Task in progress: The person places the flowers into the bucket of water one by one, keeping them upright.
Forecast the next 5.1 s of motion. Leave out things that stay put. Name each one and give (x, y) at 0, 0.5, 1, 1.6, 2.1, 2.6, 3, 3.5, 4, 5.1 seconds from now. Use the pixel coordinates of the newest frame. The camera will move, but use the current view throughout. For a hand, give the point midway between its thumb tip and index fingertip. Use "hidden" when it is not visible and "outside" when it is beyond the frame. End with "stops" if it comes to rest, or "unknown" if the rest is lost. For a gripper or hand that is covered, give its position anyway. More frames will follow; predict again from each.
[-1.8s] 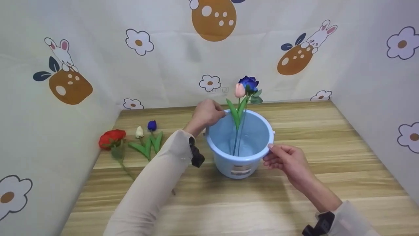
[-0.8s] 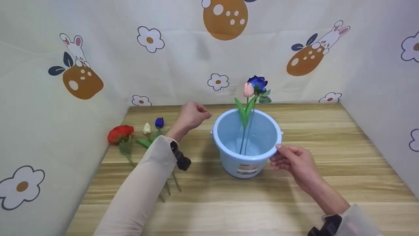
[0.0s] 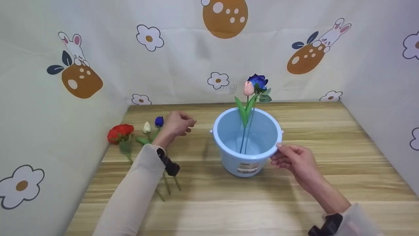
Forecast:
blue tulip: (162, 136) (162, 136) (162, 136) (162, 136) (162, 136) (162, 136) (163, 143) stops
left hand: (192, 123) (180, 131) (171, 140) (159, 147) (157, 149) (160, 147) (160, 147) (159, 147) (163, 148) (168, 142)

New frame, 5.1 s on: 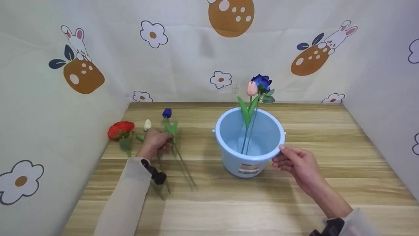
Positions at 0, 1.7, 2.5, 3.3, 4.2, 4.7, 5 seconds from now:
blue tulip: (174, 142) (184, 127) (186, 123) (189, 117) (197, 111) (201, 110) (203, 110)
left hand: (170, 140) (177, 121) (179, 116) (184, 112) (189, 106) (193, 105) (196, 105)

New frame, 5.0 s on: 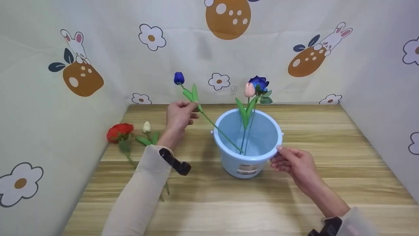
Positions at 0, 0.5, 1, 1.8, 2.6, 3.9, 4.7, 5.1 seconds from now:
blue tulip: (202, 111) (206, 112) (215, 113) (220, 115) (227, 118) (232, 122) stops
left hand: (194, 106) (199, 107) (210, 109) (216, 112) (223, 115) (228, 123) stops

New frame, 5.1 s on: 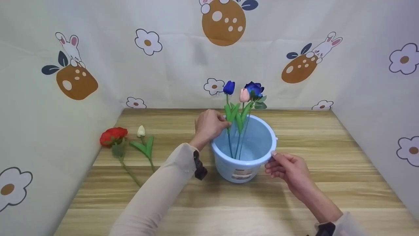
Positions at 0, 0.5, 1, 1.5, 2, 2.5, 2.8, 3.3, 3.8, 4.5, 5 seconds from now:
left hand: (226, 127) (226, 127) (226, 126) (213, 121) (201, 122) (185, 124) (175, 126) (160, 131) (149, 141) (139, 152) (141, 149)

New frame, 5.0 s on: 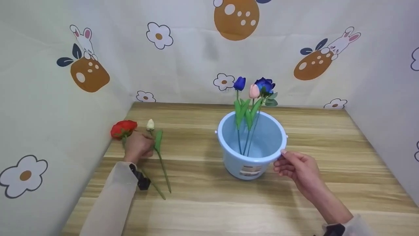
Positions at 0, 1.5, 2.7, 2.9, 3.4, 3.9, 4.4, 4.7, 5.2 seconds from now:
white tulip: (158, 151) (162, 147) (164, 144) (167, 139) (173, 134) (174, 132) (178, 130) (180, 128) (180, 126)
left hand: (150, 142) (156, 145) (159, 142) (163, 137) (167, 130) (169, 128) (172, 125) (173, 123) (174, 120)

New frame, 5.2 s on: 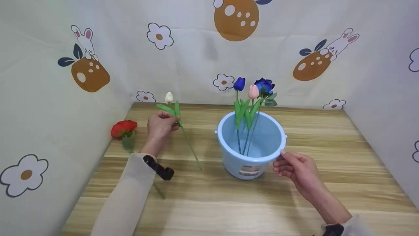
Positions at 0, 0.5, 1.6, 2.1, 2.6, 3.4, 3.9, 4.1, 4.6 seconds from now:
white tulip: (181, 125) (183, 120) (188, 112) (192, 108) (197, 105) (201, 104) (204, 105) (205, 105) (209, 106)
left hand: (174, 120) (175, 116) (179, 109) (184, 105) (188, 103) (192, 102) (193, 101) (193, 99) (202, 99)

